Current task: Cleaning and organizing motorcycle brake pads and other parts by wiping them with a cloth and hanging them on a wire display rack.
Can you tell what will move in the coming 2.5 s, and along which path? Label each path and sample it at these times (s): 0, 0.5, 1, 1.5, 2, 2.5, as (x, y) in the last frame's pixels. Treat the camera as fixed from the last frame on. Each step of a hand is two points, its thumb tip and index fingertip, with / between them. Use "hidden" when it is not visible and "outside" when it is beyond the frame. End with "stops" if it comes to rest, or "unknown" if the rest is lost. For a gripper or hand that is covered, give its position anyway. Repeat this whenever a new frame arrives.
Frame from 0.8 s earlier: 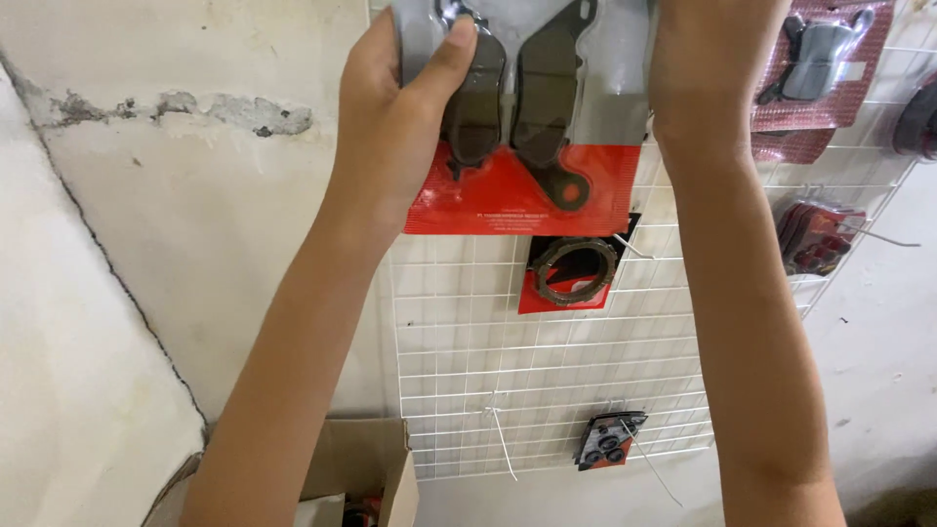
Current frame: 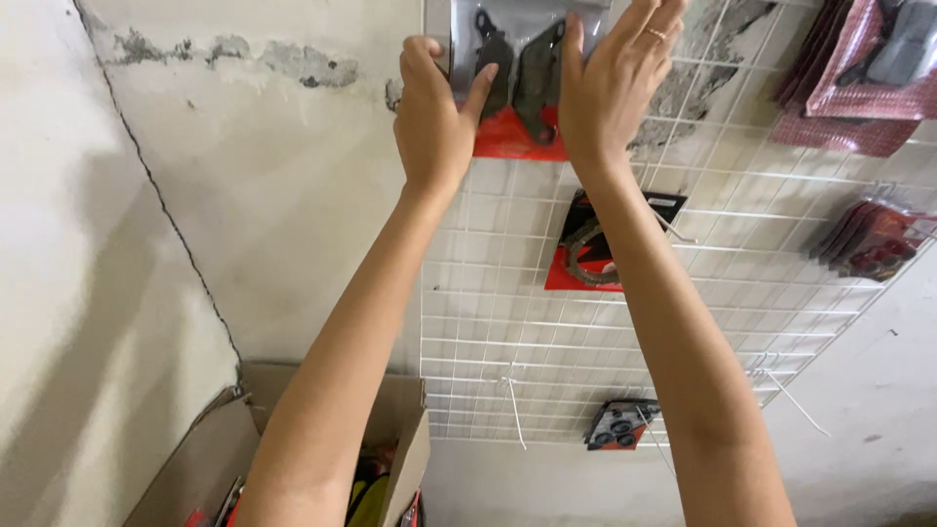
brake pad pack with grey and red card: (517, 73) (487, 158) hidden hidden hidden hidden
yellow and black cloth: (369, 490) (369, 490) (369, 490) (314, 515) (251, 483) (247, 462)
flat parts pack with beige card back: (330, 468) (330, 468) (330, 468) (330, 468) (13, 426) (110, 450)
left hand: (492, 64)/(436, 51) (439, 140)/(417, 120) (115, 337)/(111, 366) outside outside outside
right hand: (583, 26)/outside (551, 109)/(578, 93) unknown

